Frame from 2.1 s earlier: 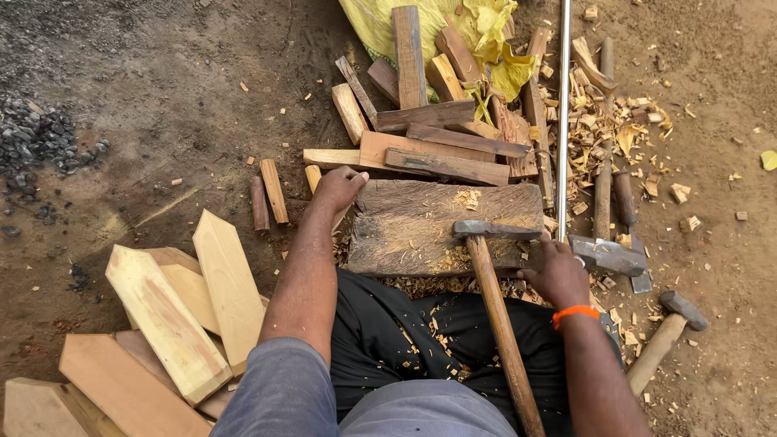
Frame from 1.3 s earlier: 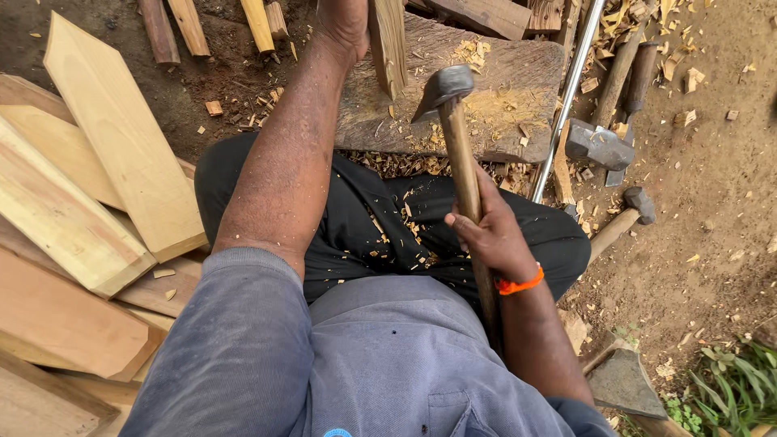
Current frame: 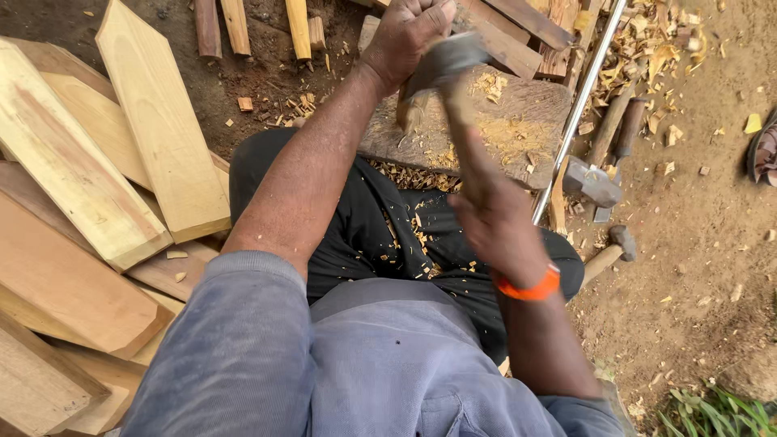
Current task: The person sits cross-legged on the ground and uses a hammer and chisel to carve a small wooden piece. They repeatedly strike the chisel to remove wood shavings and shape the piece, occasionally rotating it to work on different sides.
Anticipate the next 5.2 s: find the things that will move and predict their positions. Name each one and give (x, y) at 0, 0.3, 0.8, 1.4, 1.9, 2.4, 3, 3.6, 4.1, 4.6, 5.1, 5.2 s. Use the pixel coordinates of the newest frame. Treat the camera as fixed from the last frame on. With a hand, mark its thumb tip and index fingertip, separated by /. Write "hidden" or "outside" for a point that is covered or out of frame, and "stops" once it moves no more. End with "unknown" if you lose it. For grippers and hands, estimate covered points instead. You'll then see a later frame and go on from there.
adze with long wooden handle: (469, 146) (611, 147) (467, 159) (451, 139) (485, 150) (480, 149) (477, 136) (490, 125) (510, 120) (456, 84) (430, 107) (423, 110)
small rectangular wooden piece: (413, 91) (414, 75) (407, 70) (429, 125) (463, 125) hidden hidden (508, 43) (508, 43) hidden hidden hidden
left hand: (447, 11)/(439, 35) (439, 16)/(440, 16) (415, 4)/(413, 12) (381, 79)/(361, 72) (370, 99)/(354, 90) (363, 152)/(345, 138) (339, 151)/(312, 125) (343, 117)/(332, 86) (401, 185)/(379, 159) (448, 306)/(411, 278) (424, 266)/(414, 240) (395, 164)/(385, 146)
right hand: (455, 203)/(471, 123) (539, 212)/(639, 143) (457, 197)/(480, 127) (452, 172)/(471, 110) (497, 212)/(531, 156) (494, 204)/(527, 147) (499, 189)/(530, 136) (514, 199)/(537, 130) (526, 205)/(560, 134) (459, 181)/(462, 129) (448, 196)/(471, 120) (448, 205)/(453, 127)

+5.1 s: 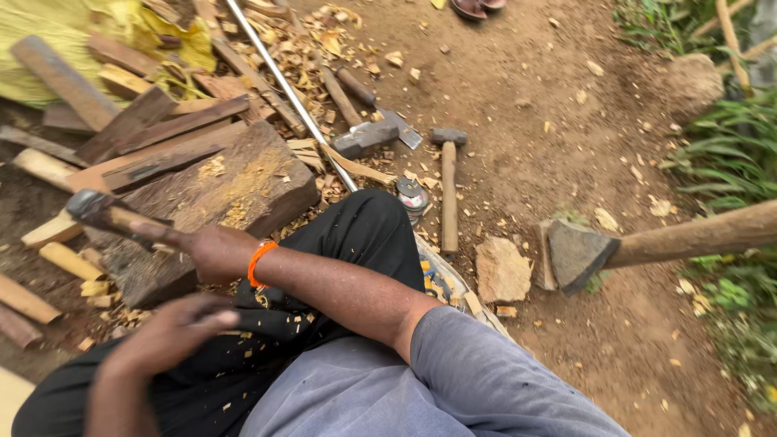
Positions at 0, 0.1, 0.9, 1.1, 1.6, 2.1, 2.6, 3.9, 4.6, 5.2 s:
adze with long wooden handle: (148, 231) (151, 233) (208, 217) (177, 181) (184, 194) (195, 191) (189, 193) (267, 216) (158, 228) (163, 210)
small rectangular wooden piece: hidden hidden (178, 202) (168, 208) (168, 205) (173, 206) (173, 205) (160, 205) (164, 214) (163, 211)
left hand: (230, 320)/(228, 309) (144, 282)/(143, 276) (133, 183)/(159, 177) (118, 184)/(155, 178) (122, 181)/(154, 174) (125, 181)/(150, 173) (124, 179)/(147, 170) (110, 176)/(131, 168) (128, 180)/(139, 184) (122, 184)/(143, 182)
right hand: (209, 265)/(140, 222) (217, 269)/(147, 233) (228, 246)/(182, 194) (214, 223)/(156, 165) (222, 231)/(164, 178) (234, 224)/(176, 179) (228, 235)/(173, 186) (278, 239)/(244, 190) (192, 238)/(132, 188) (191, 239)/(137, 189)

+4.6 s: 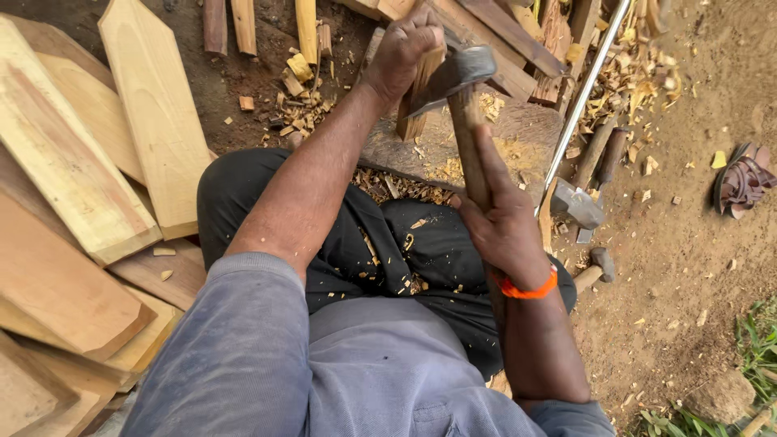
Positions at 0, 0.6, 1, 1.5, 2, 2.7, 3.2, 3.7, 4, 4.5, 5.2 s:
adze with long wooden handle: (474, 164) (488, 149) (496, 152) (489, 153) (494, 156) (511, 160) (460, 203) (544, 161) (524, 156) (486, 196) (523, 165)
left hand: (442, 40)/(437, 47) (434, 37)/(442, 51) (434, 42)/(439, 55) (440, 44)/(443, 54) (438, 40)/(442, 55) (434, 42)/(434, 54) (420, 20)/(425, 40) (421, 29)/(429, 23) (424, 28)/(430, 28) (420, 8)/(430, 32) (444, 39)/(442, 48)
right hand: (479, 199)/(518, 122) (468, 190)/(503, 112) (471, 185)/(522, 90) (469, 193)/(503, 102) (484, 186)/(519, 110) (488, 203)/(527, 129) (442, 216)/(463, 149) (505, 209)/(569, 129) (489, 220)/(541, 141) (470, 217)/(503, 153) (495, 191)/(579, 101)

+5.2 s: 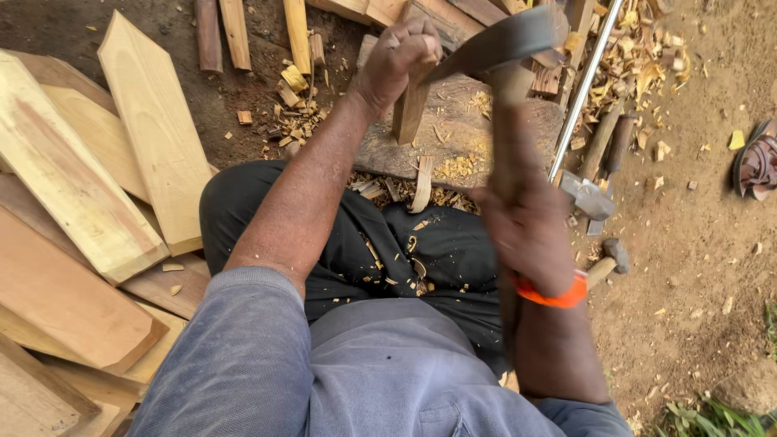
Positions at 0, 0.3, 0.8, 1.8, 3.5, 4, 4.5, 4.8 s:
adze with long wooden handle: (510, 164) (629, 156) (647, 154) (683, 170) (475, 165) (458, 176) (470, 187) (488, 164)
left hand: (431, 45)/(431, 55) (431, 55)/(429, 64) (432, 56)/(432, 62) (424, 56)/(424, 62) (413, 44)/(418, 61) (411, 44)/(418, 58) (413, 34)/(418, 44) (405, 31)/(414, 41)
right hand: (485, 191)/(560, 98) (551, 205)/(657, 138) (558, 201)/(668, 132) (599, 195)/(631, 171) (464, 200)/(482, 126) (448, 203)/(460, 126) (460, 204)/(469, 127) (469, 203)/(488, 122)

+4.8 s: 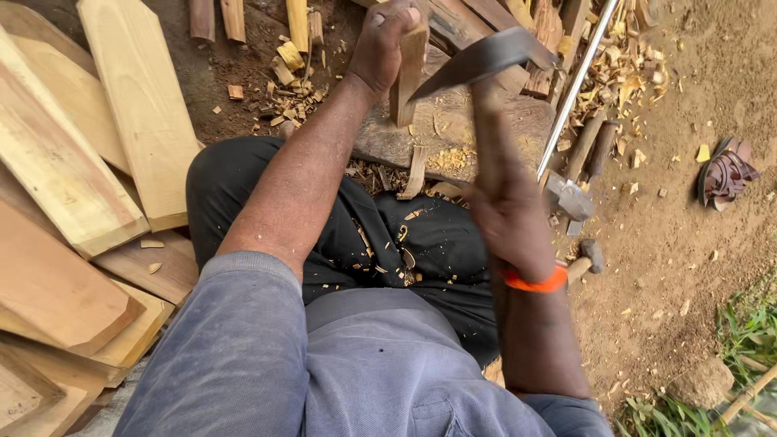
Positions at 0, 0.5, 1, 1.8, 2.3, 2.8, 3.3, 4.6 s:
adze with long wooden handle: (492, 158) (461, 185) (504, 165) (664, 165) (693, 184) (711, 208) (668, 165) (470, 167)
small rectangular wooden piece: (408, 75) (412, 81) (407, 77) (419, 96) (417, 91) (420, 91) (416, 88) (418, 74)
left hand: (410, 13)/(418, 26) (440, 33)/(431, 19) (435, 16)/(432, 31) (437, 51)/(434, 55) (434, 44)/(431, 47) (435, 41)/(429, 46) (428, 36)/(424, 41) (423, 12)/(438, 13)
right hand: (468, 196)/(496, 115) (446, 211)/(473, 146) (477, 203)/(518, 125) (548, 199)/(652, 121) (547, 202)/(641, 120) (596, 205)/(697, 157) (547, 206)/(645, 134) (456, 197)/(481, 124)

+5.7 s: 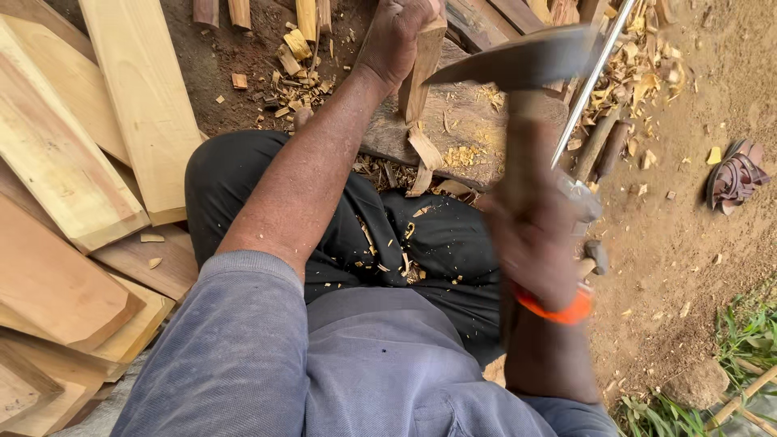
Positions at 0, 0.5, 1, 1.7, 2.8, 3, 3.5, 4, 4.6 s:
adze with long wooden handle: (526, 170) (489, 152) (549, 156) (575, 143) (471, 167) (565, 150) (538, 137) (476, 172) (501, 134)
small rectangular wooden piece: (420, 70) (417, 60) (429, 62) (433, 69) (427, 63) (421, 58) (414, 45) (420, 56) (421, 61)
left hand: (432, 6)/(433, 13) outside/(425, 2) (449, 3)/(458, 17) (457, 16)/(466, 25) (440, 3)/(452, 12) outside/(451, 7) outside outside (446, 1)/(455, 14)
right hand: (482, 197)/(527, 117) (470, 187)/(505, 114) (508, 196)/(582, 115) (518, 175)/(594, 86) (460, 186)/(482, 106) (512, 196)/(577, 117) (498, 184)/(543, 112) (458, 199)/(487, 130) (501, 176)/(569, 83)

